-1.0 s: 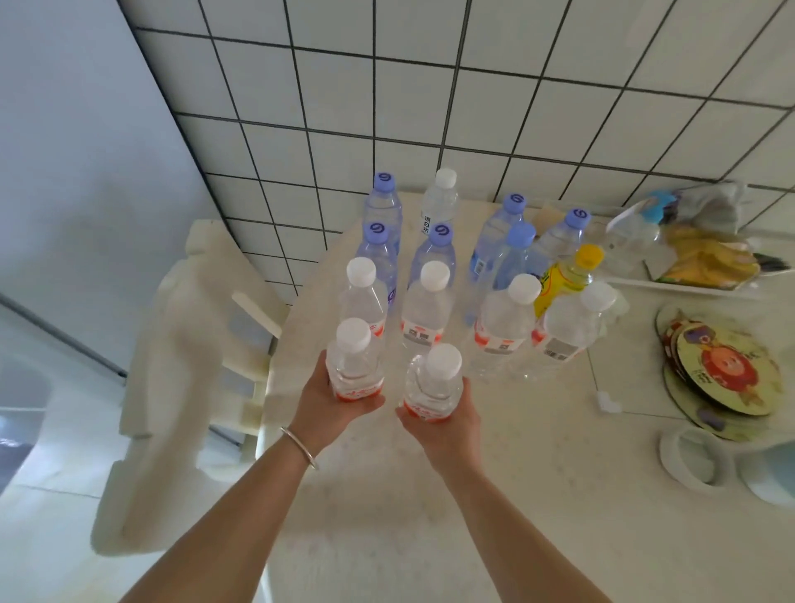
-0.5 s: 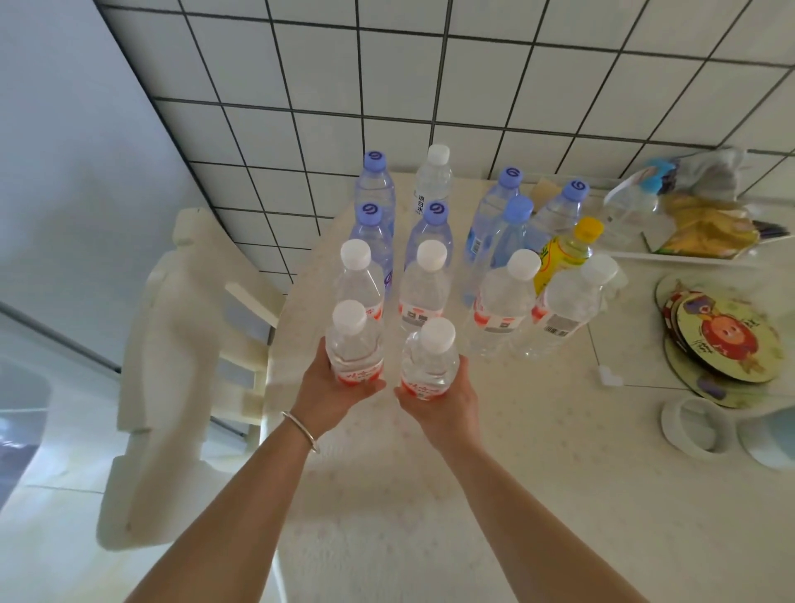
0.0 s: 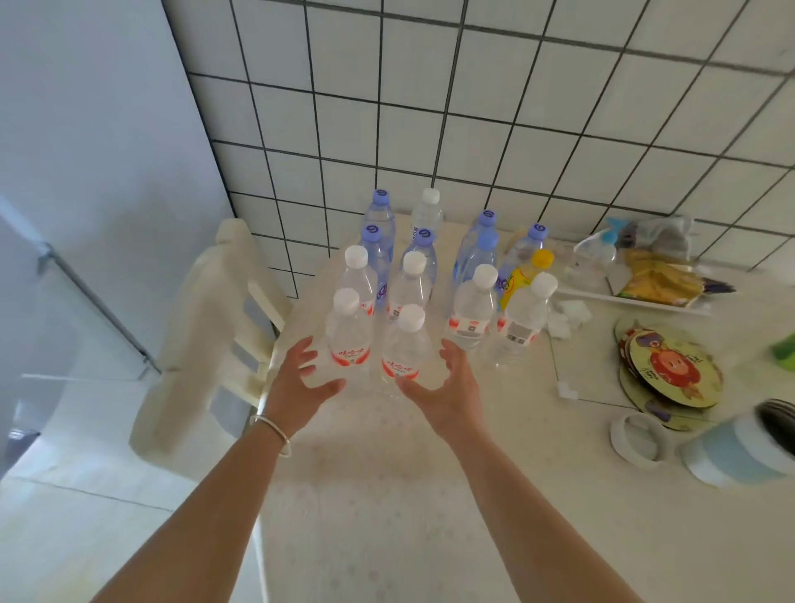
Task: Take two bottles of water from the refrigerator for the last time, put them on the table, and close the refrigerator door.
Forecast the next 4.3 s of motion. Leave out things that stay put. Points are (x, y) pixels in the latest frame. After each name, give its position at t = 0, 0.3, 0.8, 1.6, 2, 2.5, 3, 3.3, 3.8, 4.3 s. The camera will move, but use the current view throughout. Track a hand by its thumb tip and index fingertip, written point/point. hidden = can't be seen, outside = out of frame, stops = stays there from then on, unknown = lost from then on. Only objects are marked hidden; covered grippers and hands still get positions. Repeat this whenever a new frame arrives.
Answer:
white upper refrigerator door: (19, 311) (19, 311) (19, 311) outside outside outside outside outside outside outside
left hand: (343, 383)/(313, 340) (357, 415)/(327, 371) outside unknown
right hand: (397, 376)/(443, 337) (415, 402)/(443, 355) outside unknown

